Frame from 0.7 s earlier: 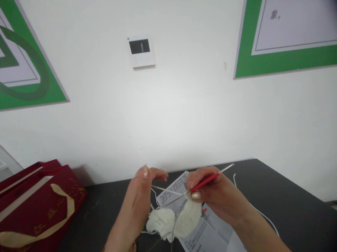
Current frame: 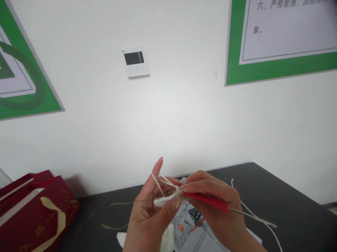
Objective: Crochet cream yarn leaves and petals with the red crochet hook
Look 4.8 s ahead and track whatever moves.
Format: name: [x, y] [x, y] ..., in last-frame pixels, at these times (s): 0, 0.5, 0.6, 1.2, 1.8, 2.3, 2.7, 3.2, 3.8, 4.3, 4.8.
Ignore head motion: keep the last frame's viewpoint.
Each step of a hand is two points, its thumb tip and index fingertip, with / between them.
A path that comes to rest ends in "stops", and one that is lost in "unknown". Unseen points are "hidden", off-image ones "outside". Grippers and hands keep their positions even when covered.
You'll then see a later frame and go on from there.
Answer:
red crochet hook: [206, 200] [194, 180] [195, 180] [195, 176] [198, 177] [195, 185] [191, 176] [205, 175] [224, 183] [217, 222] [184, 213]
cream crocheted petal with wire: [168, 199] [166, 194] [162, 194] [164, 193] [165, 192] [164, 193] [170, 201] [178, 205] [176, 204] [172, 197] [159, 189]
left hand: [178, 196]/[160, 161] [172, 186]/[152, 161] [169, 187]/[146, 161] [174, 188]/[155, 162] [173, 183]/[152, 160] [168, 188]/[156, 163] [178, 198]/[161, 167] [189, 202]/[175, 173] [188, 199]/[172, 171] [180, 192]/[162, 167] [168, 185]/[148, 167]
right hand: [183, 194]/[182, 192] [189, 176]/[187, 175] [190, 176]/[188, 175] [191, 171]/[190, 172] [190, 177]/[189, 177] [188, 184]/[186, 179] [194, 166]/[189, 175] [206, 164]/[203, 177] [225, 182]/[214, 188] [212, 231]/[198, 220] [186, 230]/[173, 223]

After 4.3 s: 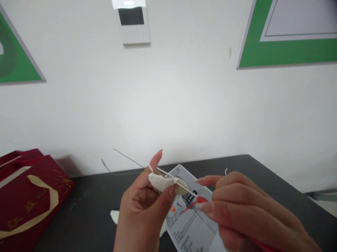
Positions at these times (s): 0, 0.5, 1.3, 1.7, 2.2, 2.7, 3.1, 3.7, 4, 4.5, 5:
red crochet hook: [226, 219] [182, 202] [178, 200] [201, 202] [238, 205] [201, 160] [200, 161] [199, 161] [200, 159] [193, 174] [192, 198]
cream crocheted petal with wire: [168, 184] [154, 175] [149, 178] [147, 173] [160, 196] [162, 182] [163, 181] [161, 182] [162, 180] [170, 196] [174, 209]
left hand: [178, 180]/[159, 151] [164, 171]/[142, 150] [152, 176]/[134, 148] [153, 172]/[138, 147] [169, 200]/[166, 167] [172, 181]/[165, 159] [169, 179]/[164, 159] [164, 179]/[163, 163] [167, 174]/[168, 161] [174, 191]/[177, 182] [176, 207]/[177, 197]
right hand: [219, 229]/[202, 215] [183, 221]/[168, 213] [179, 214]/[168, 210] unknown

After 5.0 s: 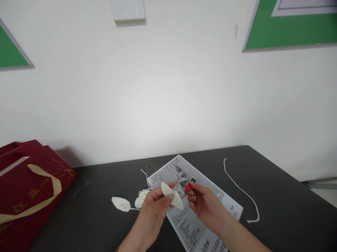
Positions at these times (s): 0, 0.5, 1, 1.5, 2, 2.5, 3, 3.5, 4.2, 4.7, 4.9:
red crochet hook: [191, 185] [192, 187] [196, 185] [199, 183] [197, 186] [188, 188] [192, 189] [192, 199] [193, 194] [191, 193] [189, 195]
cream crocheted petal with wire: [172, 195] [171, 197] [171, 201] [171, 200] [170, 200] [169, 199] [175, 203] [183, 232] [173, 219] [170, 211] [170, 209]
left hand: [174, 193]/[175, 184] [172, 196]/[175, 187] [172, 199]/[174, 190] [172, 197]/[175, 189] [172, 197]/[175, 188] [173, 200]/[170, 185] [169, 217]/[179, 196] [160, 198]/[168, 197] [180, 225]/[182, 188] [178, 211]/[176, 181] [178, 212]/[175, 181]
right hand: [187, 182]/[187, 185] [189, 181]/[189, 185] [192, 179]/[191, 184] [195, 177]/[194, 183] [193, 180]/[191, 185] [187, 184]/[187, 187] [189, 183]/[190, 189] [188, 192]/[191, 202] [188, 186]/[190, 197] [187, 185]/[186, 192] [186, 188]/[186, 196]

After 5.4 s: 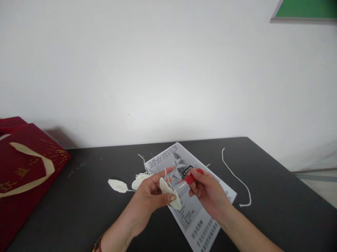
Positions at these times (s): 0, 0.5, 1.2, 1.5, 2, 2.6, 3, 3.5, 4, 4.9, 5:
red crochet hook: [194, 176] [195, 175] [197, 176] [198, 176] [199, 176] [198, 176] [194, 177] [192, 175] [192, 177] [192, 180] [193, 186]
cream crocheted petal with wire: [170, 194] [170, 195] [168, 196] [169, 195] [168, 194] [167, 192] [167, 188] [168, 185] [168, 186] [165, 185] [165, 183]
left hand: [178, 195]/[176, 169] [175, 196]/[176, 169] [174, 195]/[174, 169] [174, 193]/[174, 168] [173, 190]/[173, 168] [173, 190]/[173, 168] [175, 190]/[171, 163] [173, 184]/[162, 161] [177, 187]/[169, 160] [172, 180]/[149, 161] [171, 180]/[149, 161]
right hand: [191, 168]/[188, 175] [192, 168]/[190, 174] [193, 168]/[192, 174] [195, 169]/[194, 175] [195, 168]/[194, 176] [194, 170]/[192, 176] [190, 170]/[187, 175] [190, 170]/[187, 174] [190, 172]/[185, 176] [188, 176]/[184, 175] [185, 186]/[184, 181]

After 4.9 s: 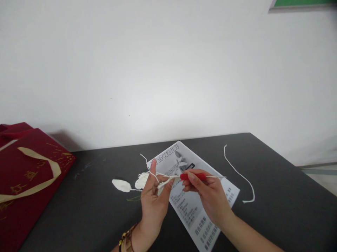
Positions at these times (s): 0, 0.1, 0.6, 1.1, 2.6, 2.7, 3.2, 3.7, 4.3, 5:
red crochet hook: [193, 177] [194, 183] [195, 182] [200, 180] [196, 175] [195, 180] [197, 184] [203, 179] [207, 183] [206, 181]
cream crocheted petal with wire: [167, 183] [167, 182] [169, 186] [165, 190] [167, 186] [168, 184] [167, 189] [165, 192] [164, 200] [165, 197]
left hand: [174, 178]/[150, 161] [173, 178]/[151, 160] [170, 183]/[165, 157] [167, 187]/[165, 158] [175, 183]/[169, 162] [175, 180]/[163, 158] [170, 187]/[170, 161] [168, 192]/[168, 162] [167, 200]/[173, 167] [168, 196]/[168, 163]
right hand: [189, 173]/[185, 173] [186, 184]/[185, 179] [190, 181]/[186, 179] [198, 179]/[194, 179] [191, 172]/[187, 172] [189, 179]/[186, 176] [192, 184]/[188, 184] [202, 178]/[197, 179] [204, 184]/[199, 184] [203, 183]/[199, 183]

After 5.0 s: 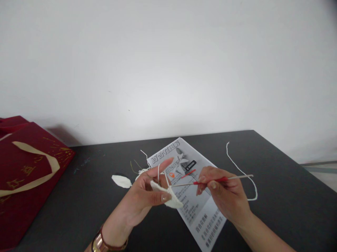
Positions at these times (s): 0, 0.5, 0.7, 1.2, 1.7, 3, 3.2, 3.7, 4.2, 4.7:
red crochet hook: [211, 181] [217, 175] [215, 176] [215, 178] [217, 174] [212, 180] [211, 180] [210, 179] stops
left hand: [170, 195]/[170, 160] [168, 196]/[171, 163] [171, 196]/[172, 168] [172, 193]/[171, 182] [171, 189]/[170, 161] [172, 192]/[170, 182] [172, 191]/[170, 181] [173, 193]/[171, 182] [172, 193]/[172, 177] [172, 196]/[172, 179]
right hand: [209, 182]/[204, 182] [217, 174]/[212, 175] [215, 175]/[210, 175] [213, 178]/[208, 178] [214, 170]/[209, 173] [209, 179]/[204, 179] [208, 179]/[202, 178] [208, 177]/[202, 178] stops

